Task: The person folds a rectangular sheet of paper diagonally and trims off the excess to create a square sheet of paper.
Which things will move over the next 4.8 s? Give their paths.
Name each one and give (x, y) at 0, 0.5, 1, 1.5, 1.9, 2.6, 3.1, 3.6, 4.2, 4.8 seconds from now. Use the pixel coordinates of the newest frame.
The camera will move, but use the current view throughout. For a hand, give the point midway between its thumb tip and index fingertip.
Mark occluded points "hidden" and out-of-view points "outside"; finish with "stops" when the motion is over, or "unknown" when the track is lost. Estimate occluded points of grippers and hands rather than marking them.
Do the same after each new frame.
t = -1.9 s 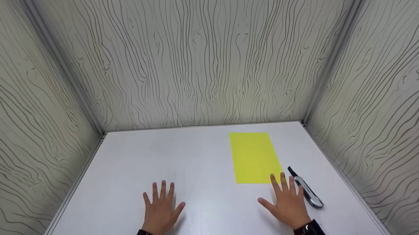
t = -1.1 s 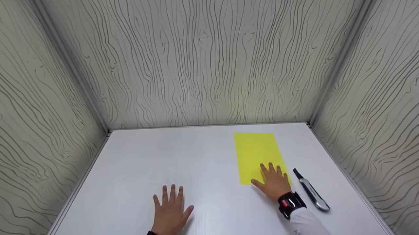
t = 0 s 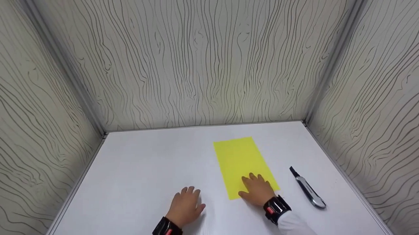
yellow sheet of paper: (244, 166) (225, 179) (220, 188) (217, 192) (217, 194) (217, 193) (216, 192) (214, 187) stops
left hand: (207, 204) (220, 208) (226, 209) (228, 214) (228, 217) (218, 222) (214, 213) (212, 212) (210, 214) (226, 193)
right hand: (246, 191) (237, 209) (237, 219) (237, 225) (236, 222) (235, 220) (237, 216) (245, 211) (253, 205) (251, 198)

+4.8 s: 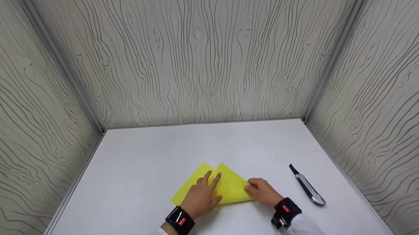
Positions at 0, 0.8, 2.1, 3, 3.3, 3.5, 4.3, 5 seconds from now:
left hand: (226, 191) (227, 203) (224, 204) (223, 201) (223, 200) (223, 200) (222, 199) (219, 195)
right hand: (251, 195) (248, 188) (234, 207) (230, 210) (231, 211) (231, 211) (231, 212) (231, 202)

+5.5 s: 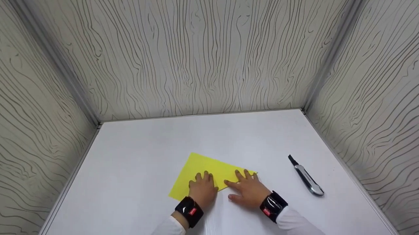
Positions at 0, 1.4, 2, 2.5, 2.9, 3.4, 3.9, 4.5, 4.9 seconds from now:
left hand: (218, 187) (214, 188) (208, 194) (212, 197) (230, 200) (232, 202) (229, 204) (227, 205) (226, 205)
right hand: (231, 194) (243, 191) (243, 191) (242, 190) (241, 189) (232, 197) (238, 194) (246, 190) (250, 193)

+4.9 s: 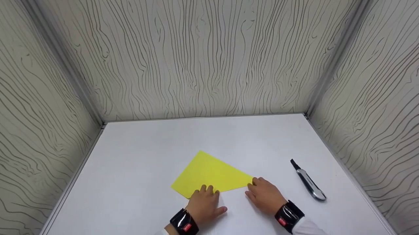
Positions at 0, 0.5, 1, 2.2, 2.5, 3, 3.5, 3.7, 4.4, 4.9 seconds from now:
yellow sheet of paper: (209, 176) (210, 176) (209, 175) (214, 176) (220, 179) (230, 185) (231, 187) stops
left hand: (227, 207) (223, 209) (223, 207) (233, 208) (233, 212) (234, 216) (234, 199) (234, 200) (232, 199) (228, 195)
right hand: (251, 196) (254, 199) (251, 198) (245, 208) (246, 215) (241, 191) (239, 188) (240, 189) (240, 186) (241, 181)

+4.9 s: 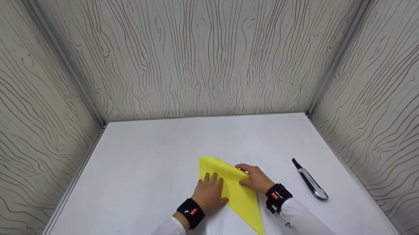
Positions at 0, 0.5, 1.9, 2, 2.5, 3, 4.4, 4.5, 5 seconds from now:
yellow sheet of paper: (234, 186) (235, 182) (236, 177) (236, 177) (235, 178) (237, 181) (240, 191) (240, 191) (240, 196)
left hand: (229, 194) (210, 172) (217, 174) (217, 173) (214, 178) (214, 177) (216, 178) (216, 177) (217, 189)
right hand: (242, 180) (247, 174) (251, 170) (250, 172) (250, 174) (250, 173) (253, 181) (252, 178) (251, 184)

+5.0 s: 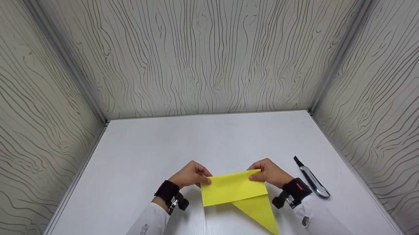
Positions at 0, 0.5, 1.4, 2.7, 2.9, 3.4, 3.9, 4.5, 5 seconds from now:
yellow sheet of paper: (241, 194) (237, 198) (238, 199) (237, 196) (235, 197) (230, 197) stops
left hand: (217, 186) (227, 189) (229, 190) (233, 184) (232, 184) (228, 185) (223, 184) (220, 182) (218, 182)
right hand: (252, 181) (246, 182) (245, 188) (237, 184) (239, 184) (242, 186) (246, 186) (249, 185) (251, 184)

